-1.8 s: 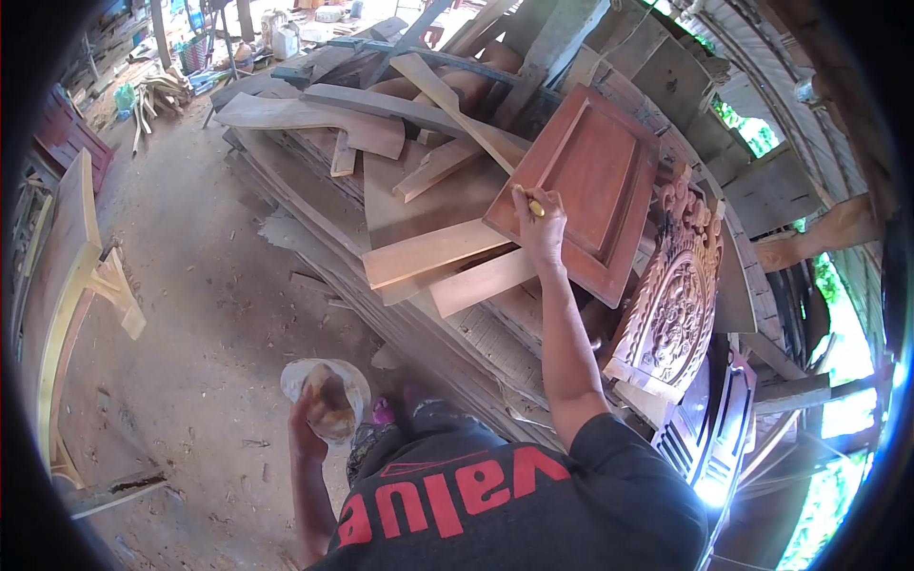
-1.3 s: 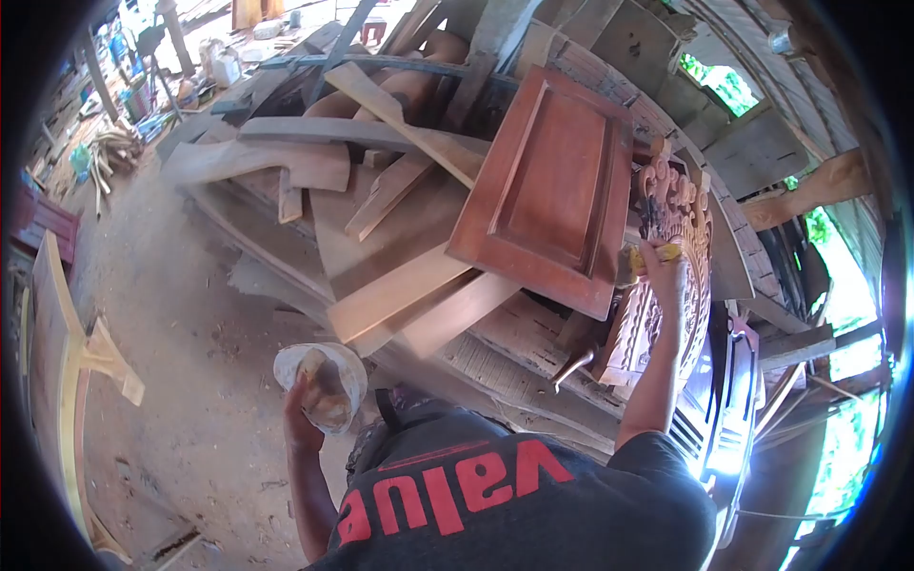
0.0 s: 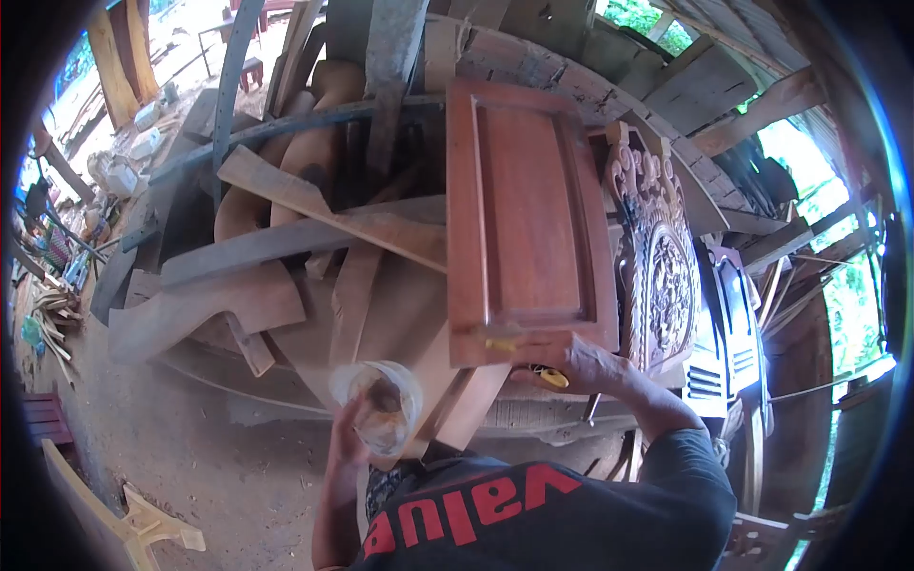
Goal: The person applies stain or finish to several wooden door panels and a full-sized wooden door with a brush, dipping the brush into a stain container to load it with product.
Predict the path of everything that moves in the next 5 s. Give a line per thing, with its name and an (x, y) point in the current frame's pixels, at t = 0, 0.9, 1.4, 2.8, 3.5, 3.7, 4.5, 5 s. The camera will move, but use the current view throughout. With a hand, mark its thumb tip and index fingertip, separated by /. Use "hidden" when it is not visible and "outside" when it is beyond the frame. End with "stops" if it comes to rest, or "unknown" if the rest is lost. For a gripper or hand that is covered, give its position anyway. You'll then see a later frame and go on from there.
yellow-handled paintbrush: (523, 360) (536, 89) (499, 82) (531, 92) (515, 83) (584, 89) (611, 255) (628, 304)
white plastic stain container: (378, 407) (407, 415) stops
left hand: (355, 397)/(372, 380) (383, 409)/(399, 394) (378, 409)/(401, 396) (384, 405)/(399, 394) (380, 410)/(398, 399) (381, 408)/(399, 398) (386, 407)/(405, 395) (390, 408)/(403, 395)
right hand: (522, 365)/(516, 349) (533, 82)/(538, 82) (496, 69)/(499, 72) (548, 75)/(546, 82) (528, 65)/(529, 67) (584, 76)/(587, 78) (600, 278)/(610, 270) (611, 310)/(613, 299)

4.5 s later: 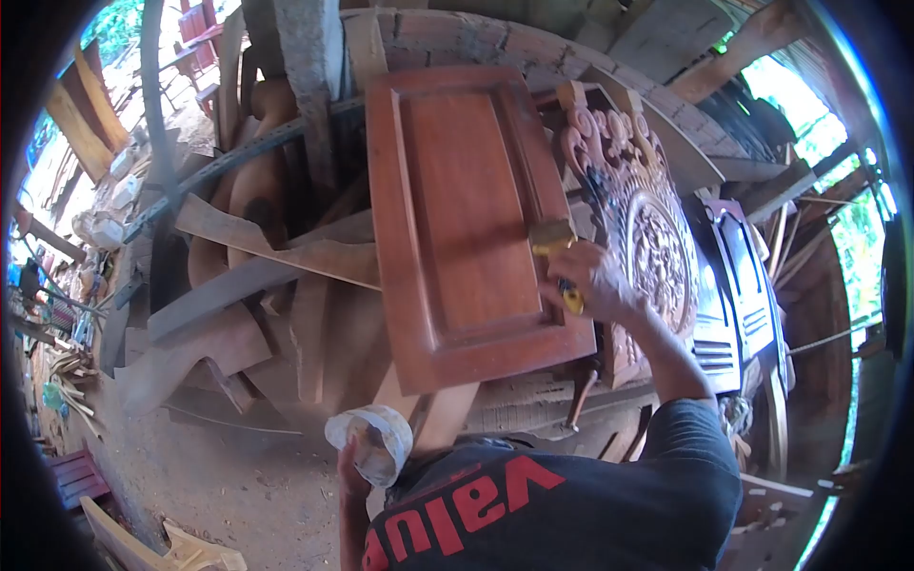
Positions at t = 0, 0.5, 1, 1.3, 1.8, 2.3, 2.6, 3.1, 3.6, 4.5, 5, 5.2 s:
yellow-handled paintbrush: (558, 257) (586, 315) (546, 349) (578, 351) (409, 292) (379, 212) (381, 462) (341, 530) (214, 368) (153, 363) (96, 387) (111, 341)
white plastic stain container: (371, 443) (373, 444) (378, 449) (370, 454) (349, 476) (367, 510) (347, 514) outside outside (141, 479) (107, 450) (100, 448)
left hand: (349, 438)/(370, 421) (351, 439)/(367, 422) (354, 442)/(367, 423) (350, 447)/(355, 425) (328, 471)/(328, 450) (338, 519)/(354, 492) (321, 520)/(337, 501) outside/(278, 568) outside/(231, 561) (128, 475)/(140, 465) (99, 446)/(109, 440) (92, 445)/(100, 438)
right hand: (547, 287)/(560, 275) (564, 325)/(566, 311) (562, 330)/(554, 333) (565, 338)/(563, 335) (398, 264)/(401, 267) (361, 226)/(374, 214) (371, 462)/(380, 460) (329, 527)/(331, 522) (199, 366)/(210, 360) (146, 359)/(151, 357) (94, 382)/(97, 381) (108, 342)/(112, 341)

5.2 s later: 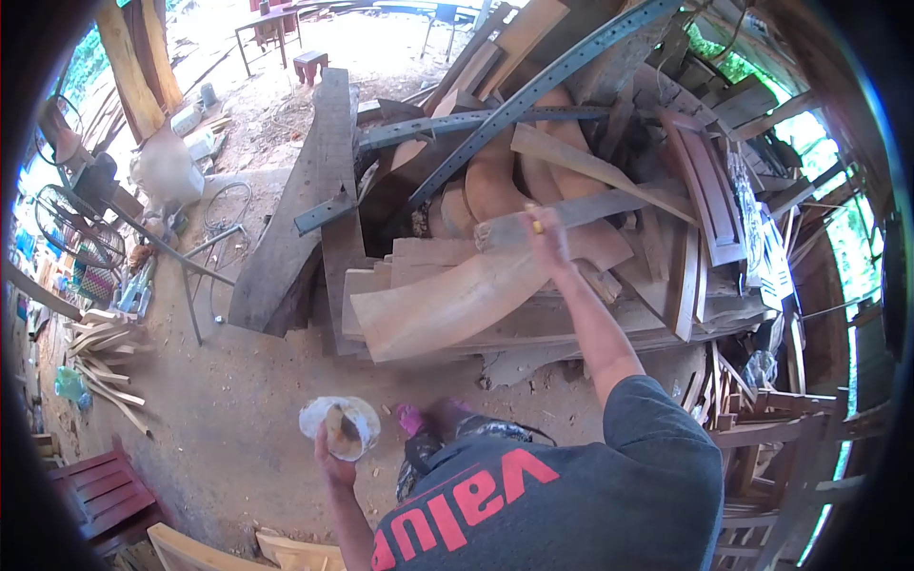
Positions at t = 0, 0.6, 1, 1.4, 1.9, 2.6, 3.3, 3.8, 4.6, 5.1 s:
yellow-handled paintbrush: (534, 220) (523, 242) (375, 303) (524, 260) (356, 359) (401, 325) (281, 373) (148, 427) (96, 440) hidden
white plastic stain container: (340, 427) (360, 400) (353, 423) (348, 430) (348, 414) (345, 389) (279, 444) (198, 513) (93, 476) (92, 506)
left hand: (320, 427)/(335, 409) (334, 397)/(350, 382) (332, 422)/(347, 408) (328, 431)/(342, 415) (326, 415)/(341, 400) (328, 387)/(332, 373) (266, 447)/(271, 436) (187, 515)/(191, 510) (95, 491)/(95, 476) (93, 511)/(94, 508)
right hand: (520, 221)/(523, 222) (515, 247)/(516, 244) (378, 296)/(380, 301) (506, 255)/(509, 255) (362, 345)/(365, 350) (390, 320)/(400, 322) (269, 353)/(279, 361) (138, 424)/(145, 422) (86, 431)/(88, 428) unknown

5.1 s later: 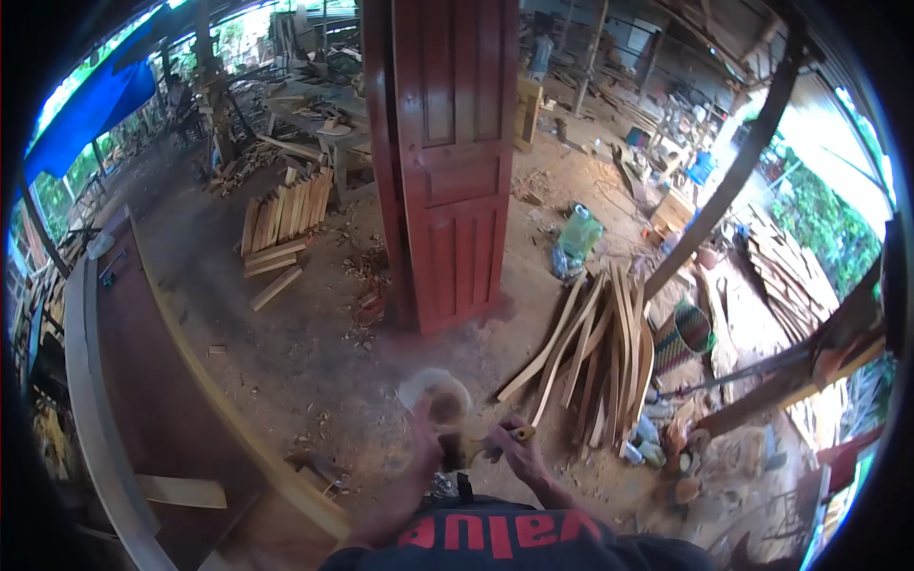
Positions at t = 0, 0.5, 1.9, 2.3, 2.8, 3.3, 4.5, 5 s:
yellow-handled paintbrush: (483, 445) (464, 289) (419, 9) (444, 61) (443, 68) outside outside outside
white plastic stain container: (436, 400) (359, 279) (346, 201) (350, 199) (349, 207) (348, 207) (361, 191) (372, 181)
left hand: (426, 403)/(432, 391) (340, 280)/(361, 277) (331, 199)/(344, 200) (336, 196)/(348, 198) (334, 204)/(348, 206) (334, 205)/(348, 205) (349, 187)/(364, 189) (360, 177)/(376, 180)
right hand: (497, 427)/(498, 432) (460, 281)/(464, 284) (420, 27)/(418, 19) (422, 61)/(419, 48) (420, 63)/(410, 45) outside outside outside

